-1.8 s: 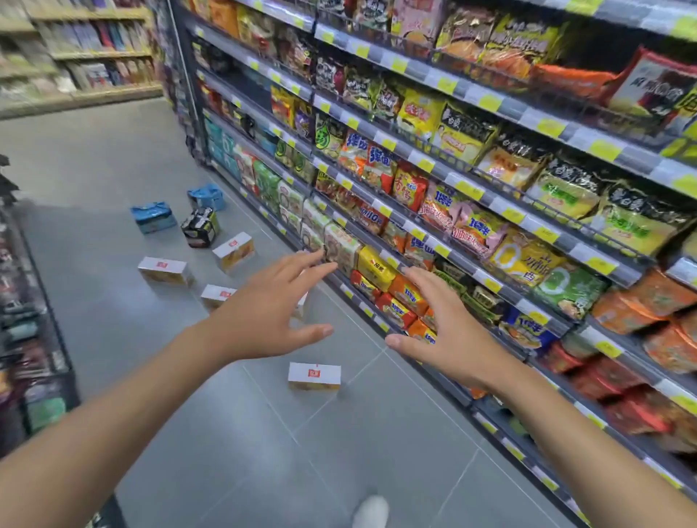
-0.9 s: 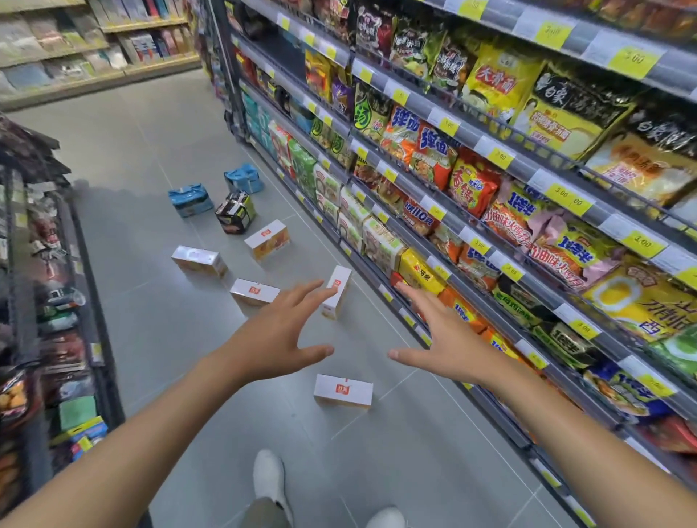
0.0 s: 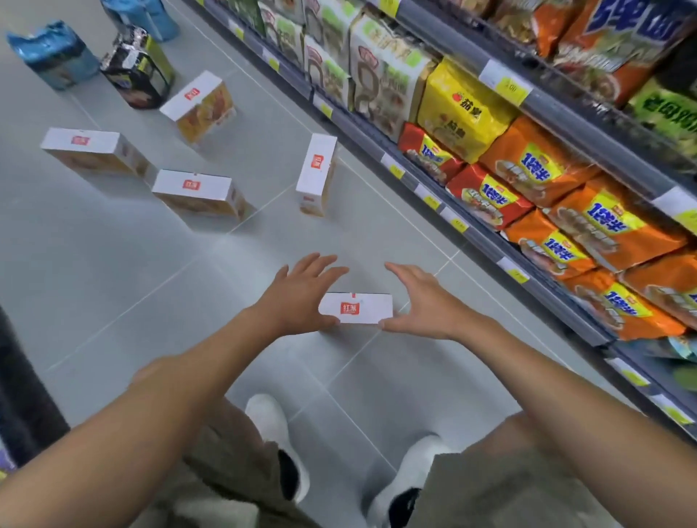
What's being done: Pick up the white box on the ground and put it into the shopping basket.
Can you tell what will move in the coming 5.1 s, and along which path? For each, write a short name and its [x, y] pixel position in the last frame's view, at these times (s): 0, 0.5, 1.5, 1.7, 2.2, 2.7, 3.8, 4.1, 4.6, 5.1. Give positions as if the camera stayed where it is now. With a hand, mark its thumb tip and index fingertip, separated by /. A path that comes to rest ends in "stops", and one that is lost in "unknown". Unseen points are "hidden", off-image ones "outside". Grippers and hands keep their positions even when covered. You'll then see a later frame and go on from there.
white box with red logo: [354, 308] [352, 309] [352, 310] [352, 307] [351, 295] [358, 198] outside hidden hidden hidden
left hand: [338, 320]/[343, 264] [338, 325]/[338, 286] [340, 325]/[338, 295] [342, 322]/[339, 291] [340, 316]/[333, 272] [346, 230]/[322, 113] unknown
right hand: [377, 323]/[387, 260] [362, 332]/[365, 285] [362, 328]/[362, 296] [362, 325]/[363, 293] [365, 317]/[365, 273] [394, 239]/[397, 129] unknown

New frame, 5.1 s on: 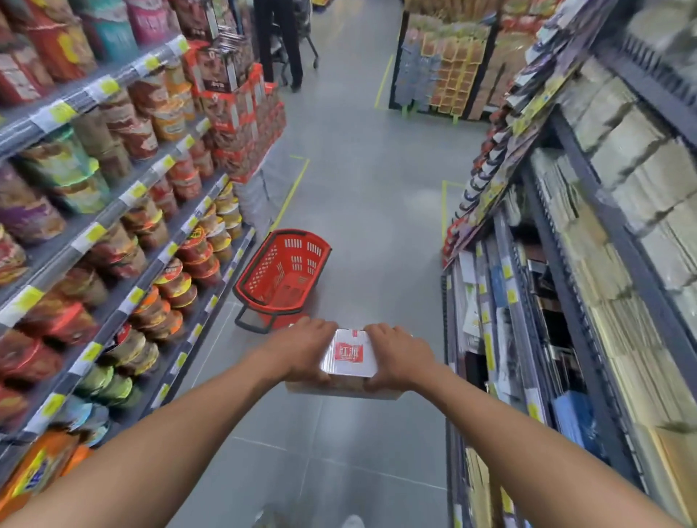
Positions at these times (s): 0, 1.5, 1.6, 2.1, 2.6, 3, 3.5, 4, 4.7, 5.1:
white box with red logo: [348, 358] [331, 193] [314, 193] [276, 202] [278, 229] [278, 255] [278, 284] stops
left hand: [335, 382]/[333, 338] [331, 198]/[322, 182] [318, 196]/[304, 184] [283, 211]/[256, 203] [284, 237]/[257, 231] [283, 263]/[261, 258] [282, 293]/[262, 287] [283, 298]/[264, 291] [282, 280]/[262, 271] [277, 235]/[252, 226]
right hand: [360, 382]/[365, 331] [351, 200]/[335, 182] [334, 199]/[317, 182] [292, 198]/[271, 192] [292, 226]/[269, 219] [288, 253]/[270, 245] [287, 280]/[271, 276] [288, 286]/[273, 278] [291, 270]/[272, 260] [285, 221]/[265, 209]

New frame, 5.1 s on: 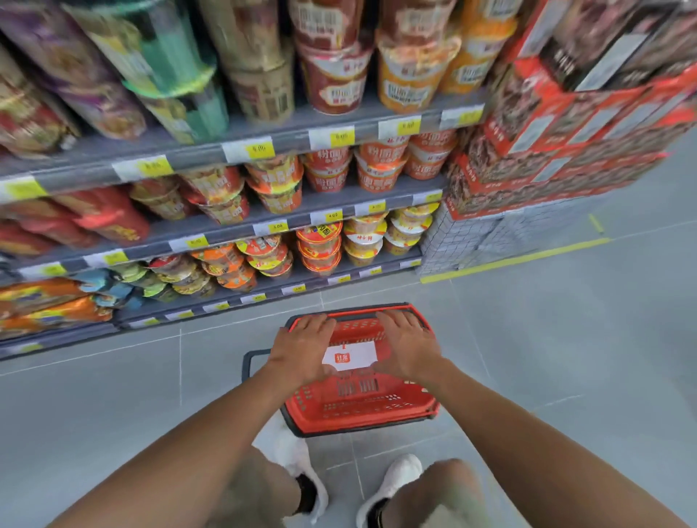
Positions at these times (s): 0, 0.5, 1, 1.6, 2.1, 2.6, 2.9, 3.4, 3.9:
left hand: [335, 367]/[332, 313] [274, 332]/[245, 246] outside unknown
right hand: [370, 363]/[381, 308] [358, 323]/[370, 226] outside unknown

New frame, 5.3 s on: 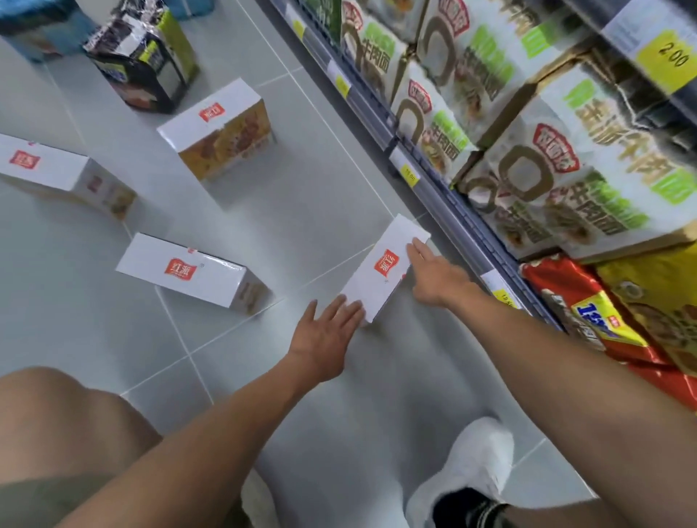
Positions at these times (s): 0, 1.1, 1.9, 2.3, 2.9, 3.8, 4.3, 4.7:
white box with red logo: [384, 268] [380, 301] [387, 305] [462, 261] hidden hidden hidden hidden
left hand: [338, 344]/[359, 305] [360, 321]/[375, 274] [368, 323]/[377, 273] [473, 290]/[478, 149] unknown
right hand: [425, 288]/[411, 246] [380, 338]/[405, 280] [399, 339]/[418, 286] [550, 316]/[563, 190] unknown

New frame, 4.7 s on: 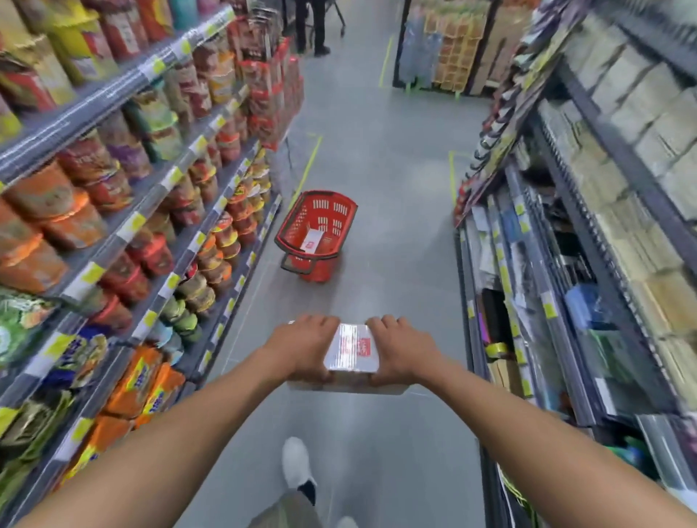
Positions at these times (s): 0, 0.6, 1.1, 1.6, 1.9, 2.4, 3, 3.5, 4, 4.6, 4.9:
white box with red logo: [352, 353] [379, 240] [410, 187] [395, 150] [372, 137] [345, 145] [335, 183] [331, 221] [327, 245] [327, 243] [330, 236]
left hand: [335, 376]/[333, 332] [363, 252]/[371, 221] [400, 194]/[402, 173] [394, 156]/[385, 142] [371, 143]/[359, 129] [347, 154]/[326, 143] [342, 191]/[318, 186] [336, 230]/[317, 225] [329, 255]/[316, 248] [332, 250]/[318, 246] [329, 230]/[314, 226]
right hand: [353, 378]/[368, 325] [383, 256]/[395, 230] [414, 198]/[422, 180] [403, 159]/[400, 143] [387, 144]/[375, 129] [360, 146]/[337, 139] [346, 181]/[325, 177] [341, 217]/[324, 215] [337, 242]/[323, 238] [334, 240]/[322, 238] [333, 220]/[319, 216]

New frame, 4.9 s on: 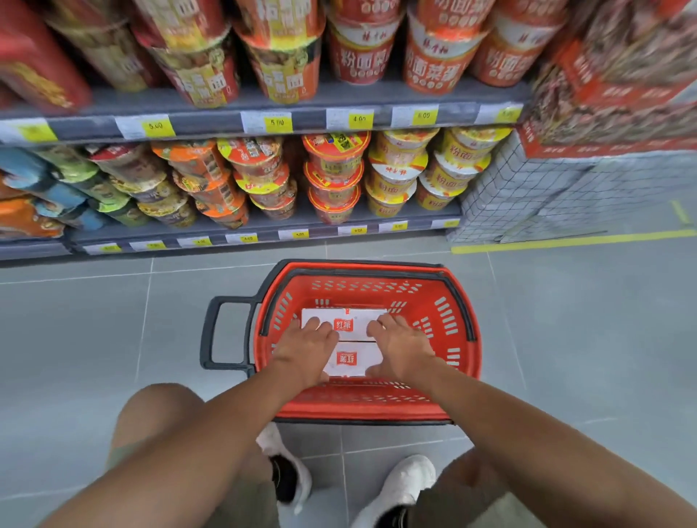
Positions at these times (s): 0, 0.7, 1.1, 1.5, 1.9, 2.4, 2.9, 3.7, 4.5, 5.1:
left hand: [325, 370]/[328, 328] [336, 383]/[366, 175] unknown
right hand: [367, 370]/[371, 328] [504, 363]/[557, 176] unknown

